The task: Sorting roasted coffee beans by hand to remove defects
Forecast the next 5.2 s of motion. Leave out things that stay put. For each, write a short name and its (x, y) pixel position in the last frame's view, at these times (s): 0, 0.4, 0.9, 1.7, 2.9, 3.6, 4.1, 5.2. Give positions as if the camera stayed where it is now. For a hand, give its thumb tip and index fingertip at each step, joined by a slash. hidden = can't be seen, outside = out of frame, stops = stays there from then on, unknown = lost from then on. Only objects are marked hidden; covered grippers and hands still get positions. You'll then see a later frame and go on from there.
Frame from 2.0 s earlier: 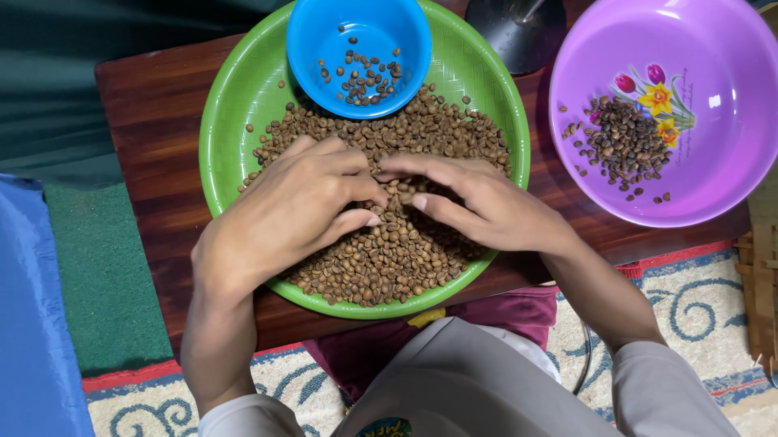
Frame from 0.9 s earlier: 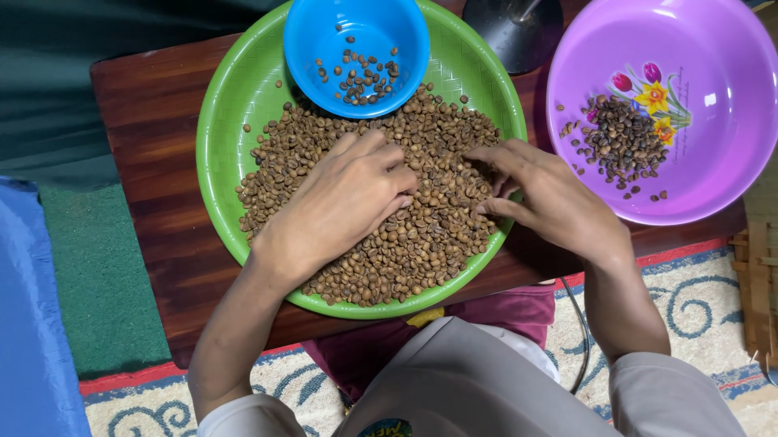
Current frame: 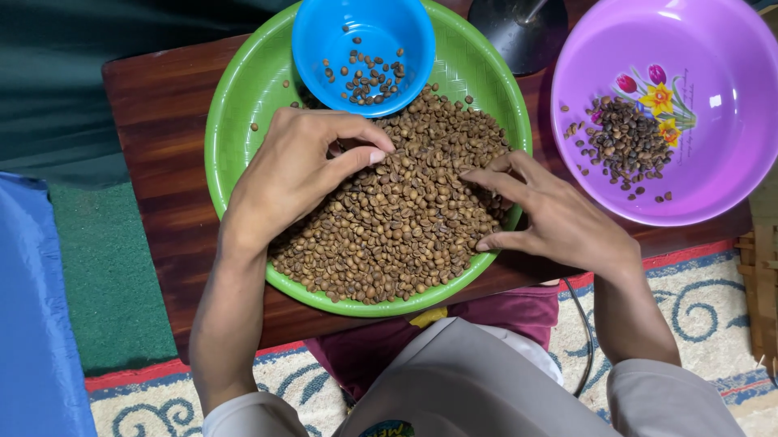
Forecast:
left hand: (385, 154)/(391, 152) (383, 151)/(394, 149) (395, 164)/(397, 159) (391, 167)/(392, 166) (372, 167)/(378, 164) (335, 104)/(339, 99) (365, 142)/(368, 146) (395, 171)/(401, 165)
right hand: (480, 248)/(461, 173) (483, 238)/(469, 191) (453, 190)/(429, 171) (443, 180)/(416, 170) (405, 172)/(401, 163) (411, 81)/(407, 76) (471, 180)/(462, 161) (462, 143)/(451, 144)

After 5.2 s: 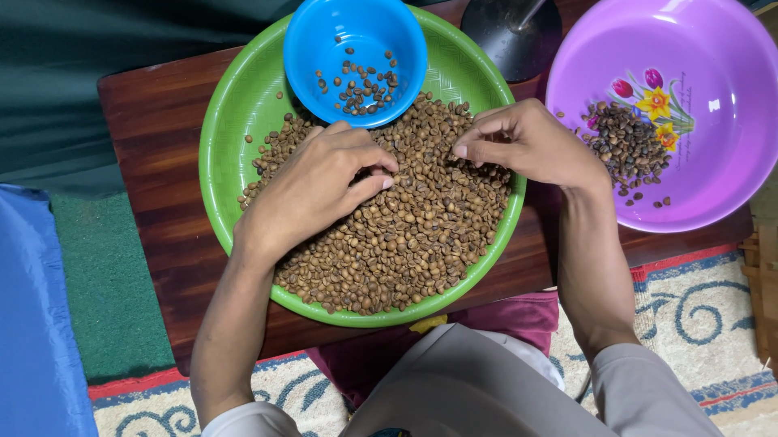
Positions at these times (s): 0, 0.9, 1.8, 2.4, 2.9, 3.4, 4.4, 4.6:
left hand: (392, 181)/(398, 174) (398, 184)/(399, 168) (400, 191)/(405, 164) (379, 172)/(384, 152) (359, 186)/(365, 163) (345, 196)/(355, 187) (336, 202)/(337, 198) (374, 225)/(353, 205)
right hand: (460, 151)/(449, 152) (477, 143)/(469, 126) (460, 194)/(421, 173) (424, 163)/(392, 154) (441, 173)/(434, 143) (423, 200)/(381, 191) (429, 180)/(404, 171) (424, 235)/(407, 177)

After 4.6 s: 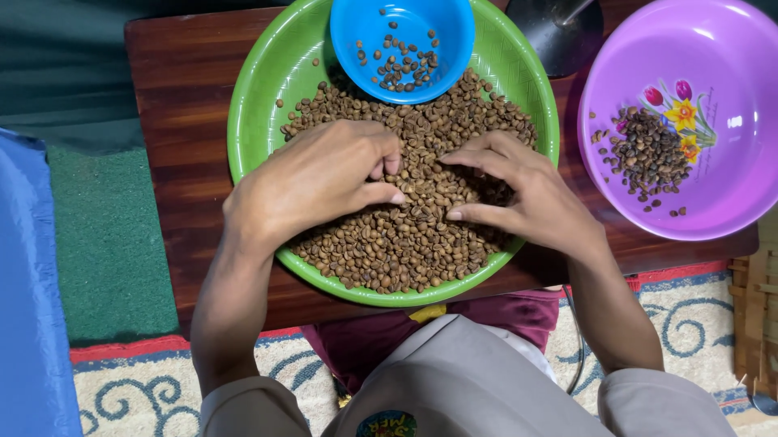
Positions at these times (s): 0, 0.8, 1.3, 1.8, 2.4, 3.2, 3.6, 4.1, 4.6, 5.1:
left hand: (402, 204)/(383, 182) (403, 192)/(410, 178) (367, 212)/(375, 200) (389, 207)/(392, 193) (393, 178)/(408, 171) (380, 182)/(392, 165) (381, 186)/(391, 180) (381, 177)/(393, 175) (402, 176)/(418, 162) (437, 166)/(441, 133)
right hand: (452, 218)/(442, 158) (440, 192)/(431, 161) (419, 182)/(420, 173) (433, 179)/(433, 176) (434, 184)/(430, 176) (425, 183)/(423, 182) (417, 202)/(407, 185) (438, 165)/(435, 158) (454, 76)/(438, 76) (454, 149)/(450, 140)

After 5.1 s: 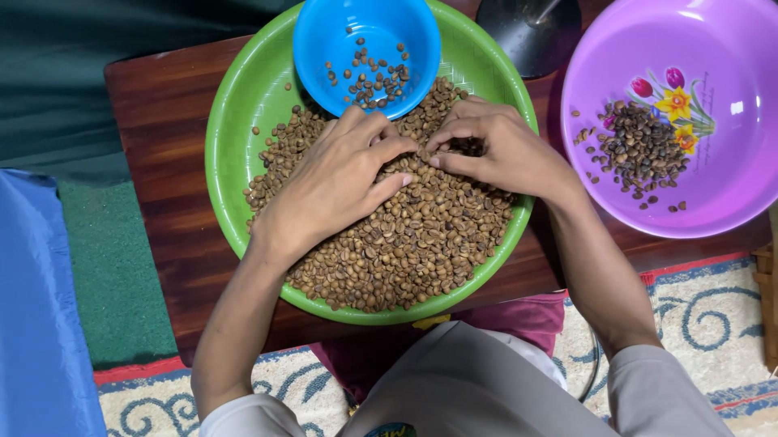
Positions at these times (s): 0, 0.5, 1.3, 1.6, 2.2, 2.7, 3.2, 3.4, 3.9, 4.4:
left hand: (413, 181)/(416, 146) (404, 182)/(407, 145) (362, 144)/(368, 124) (347, 161)/(362, 159) (371, 215)/(375, 190) (372, 230)/(375, 205) (355, 205)/(380, 189) (347, 197)/(369, 193) (357, 203)/(372, 193) (376, 215)/(380, 201)
right hand: (431, 161)/(427, 152) (442, 155)/(434, 149) (385, 74)/(381, 65) (377, 197)/(363, 151) (391, 223)/(394, 195) (406, 243)/(393, 182) (400, 209)/(386, 190) (417, 172)/(403, 166) (408, 183)/(401, 173) (422, 170)/(402, 169)

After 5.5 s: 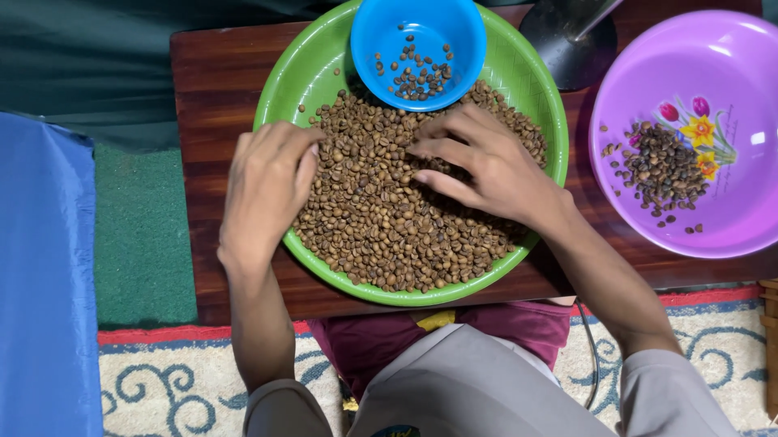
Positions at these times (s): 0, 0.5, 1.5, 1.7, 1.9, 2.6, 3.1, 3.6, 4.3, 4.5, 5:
left hand: (312, 148)/(326, 141) (343, 197)/(351, 166) (329, 147)/(346, 130) (345, 146)/(370, 131) (360, 157)/(379, 128) (338, 149)/(349, 137) (359, 153)/(376, 142) (367, 165)/(380, 146) (371, 175)/(394, 154) (367, 168)/(393, 155) (372, 173)/(392, 154)
right hand: (415, 177)/(411, 154) (428, 191)/(422, 179) (428, 173)/(426, 170) (412, 185)/(418, 169) (410, 141)/(390, 124) (438, 178)/(424, 177) (424, 163)/(418, 163) (438, 172)/(426, 175) (427, 163)/(428, 157) (436, 148)/(423, 149) (436, 155)/(423, 155)

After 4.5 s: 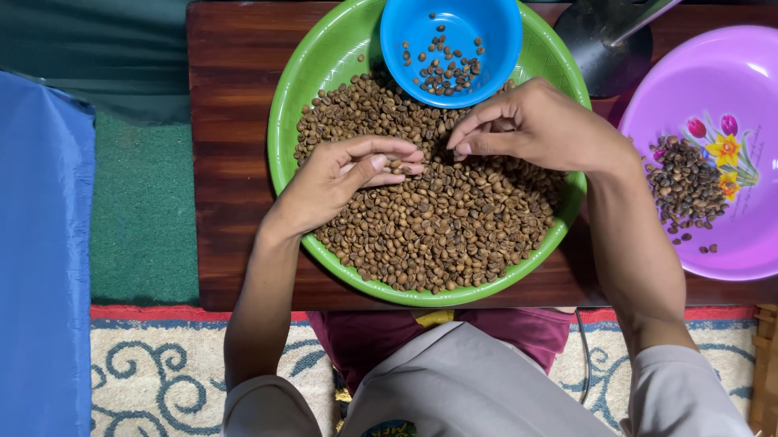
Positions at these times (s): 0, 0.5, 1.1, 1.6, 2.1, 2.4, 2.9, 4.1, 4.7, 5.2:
left hand: (390, 162)/(416, 151) (394, 167)/(417, 149) (394, 169)/(415, 149) (416, 198)/(420, 176) (421, 192)/(423, 178) (437, 230)/(437, 207) (426, 197)/(430, 187) (422, 179)/(432, 160) (438, 198)/(448, 179) (433, 197)/(441, 180)
right hand: (461, 147)/(446, 146) (460, 154)/(446, 152) (458, 162)/(443, 155) (433, 189)/(421, 171) (461, 192)/(450, 171) (468, 204)/(450, 188) (502, 186)/(466, 157) (496, 186)/(487, 163) (494, 161)/(481, 153) (491, 162)/(477, 153)

